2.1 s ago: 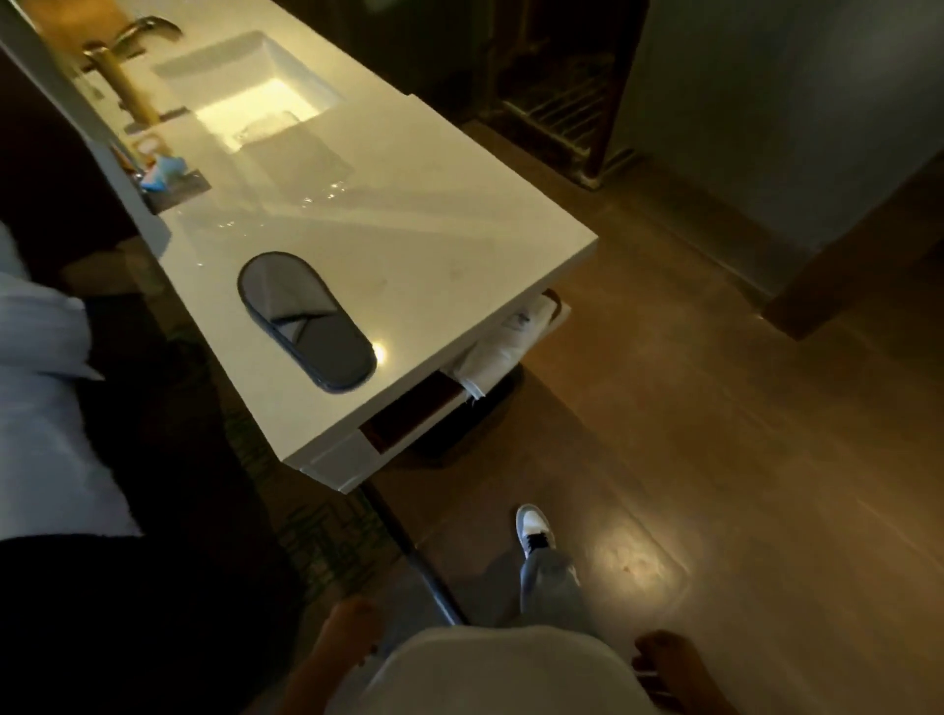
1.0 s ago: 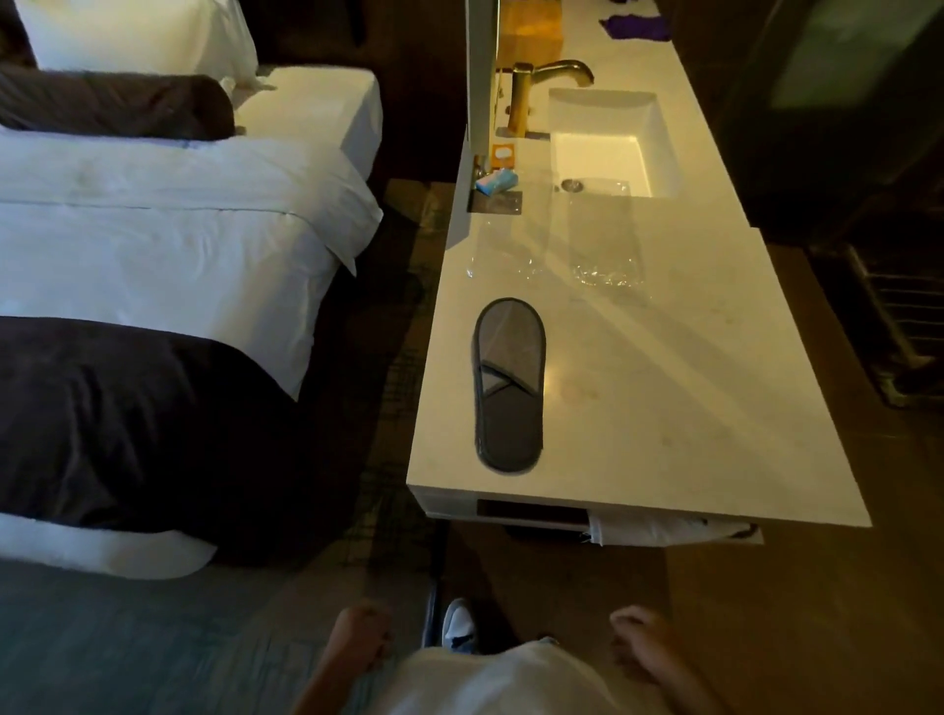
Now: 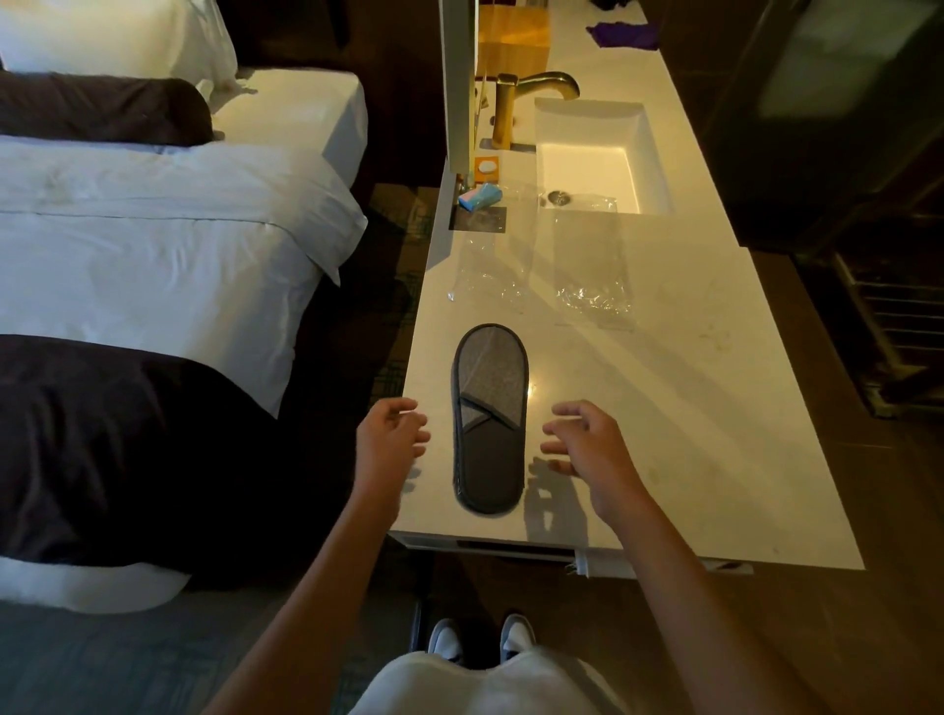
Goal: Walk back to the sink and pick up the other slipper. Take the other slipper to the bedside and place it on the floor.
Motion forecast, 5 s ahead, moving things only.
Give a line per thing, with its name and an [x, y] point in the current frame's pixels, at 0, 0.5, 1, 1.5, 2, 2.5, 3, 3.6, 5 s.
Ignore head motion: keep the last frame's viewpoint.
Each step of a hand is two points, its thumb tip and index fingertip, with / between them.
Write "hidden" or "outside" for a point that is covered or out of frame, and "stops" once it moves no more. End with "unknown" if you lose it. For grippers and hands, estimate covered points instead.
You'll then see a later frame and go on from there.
gray fabric slipper: [490, 419] [485, 419] [493, 430] [493, 461] [444, 487] [292, 544] [17, 630] [39, 493] [236, 194]
left hand: [414, 413]/[415, 402] [458, 406]/[445, 394] [467, 422]/[457, 413] [459, 461]/[459, 446] [409, 493]/[405, 478] [252, 570]/[249, 558] outside outside [207, 181]/[214, 179]
right hand: [553, 423]/[549, 408] [517, 412]/[518, 417] [518, 412]/[522, 436] [525, 443]/[517, 446] [471, 461]/[465, 463] [315, 512]/[310, 511] [35, 593]/[32, 600] [59, 463]/[59, 468] [248, 175]/[262, 183]

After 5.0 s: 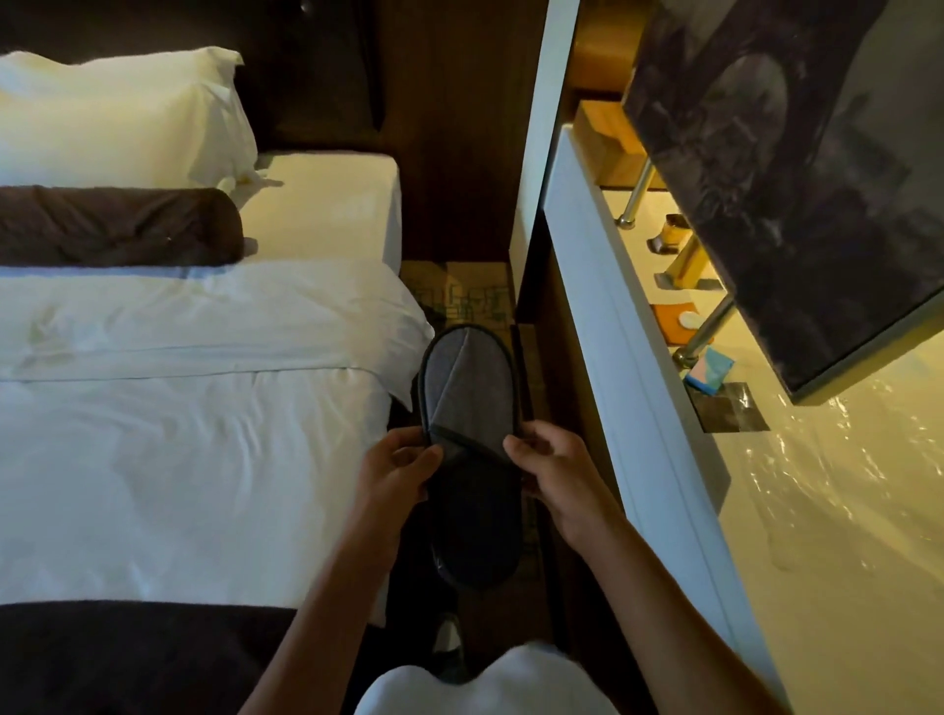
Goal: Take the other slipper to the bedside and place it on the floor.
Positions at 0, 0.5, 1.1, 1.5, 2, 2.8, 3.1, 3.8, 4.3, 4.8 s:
gray fabric slipper: [470, 454] [480, 339] [497, 231] [473, 208] [476, 215] [491, 354] [495, 381] [491, 419] [491, 412] [492, 410]
left hand: [441, 452]/[443, 441] [455, 331]/[457, 325] [477, 225]/[478, 221] [453, 201]/[453, 196] [458, 212]/[458, 210] [479, 349]/[476, 346] [484, 380]/[480, 377] [483, 415]/[484, 414] [488, 411]/[484, 408] [483, 402]/[487, 404]
right hand: [503, 435]/[502, 430] [507, 324]/[507, 324] [522, 219]/[513, 230] [496, 198]/[490, 203] [495, 202]/[491, 211] [501, 348]/[509, 345] [502, 375]/[507, 371] [500, 416]/[500, 412] [488, 401]/[495, 399] [491, 404]/[490, 405]

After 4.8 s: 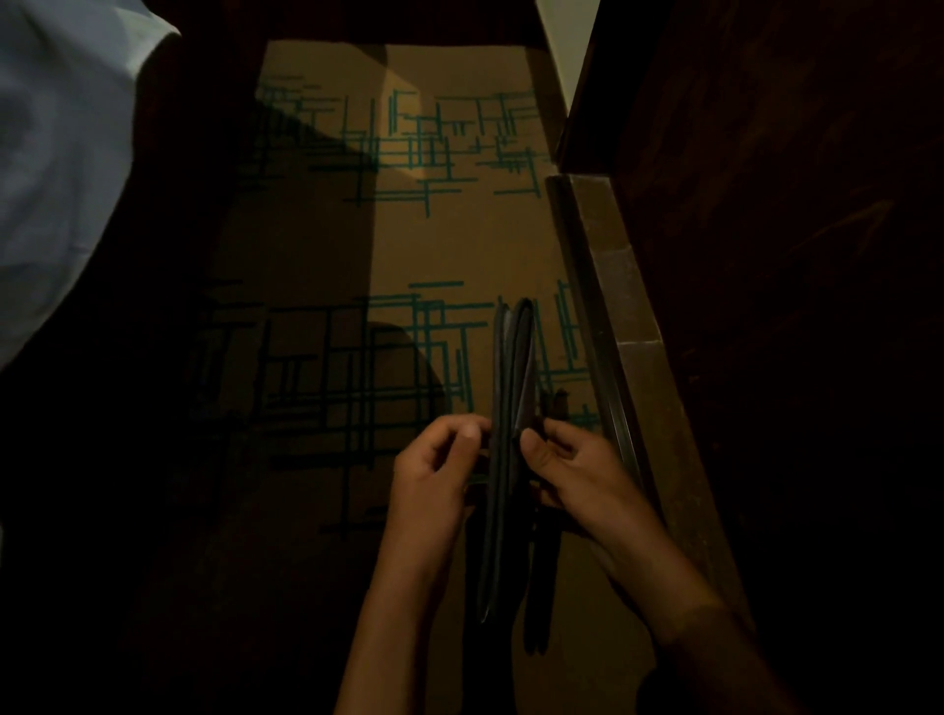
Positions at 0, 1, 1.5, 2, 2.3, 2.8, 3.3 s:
gray fabric slipper: [518, 450] [583, 431] [535, 459] [491, 478] [490, 466] [489, 455] [488, 455]
gray fabric slipper: [494, 454] [499, 433] [453, 345] [479, 369] [485, 376] stops
left hand: [480, 424]/[500, 436] [484, 400]/[479, 355] [427, 311]/[442, 290] [468, 340]/[477, 328] [476, 344]/[486, 336] stops
right hand: [516, 434]/[507, 424] [602, 391]/[589, 383] [554, 484]/[561, 455] [486, 522]/[511, 505] [477, 500]/[498, 489] [485, 481]/[471, 502] [483, 480]/[467, 501]

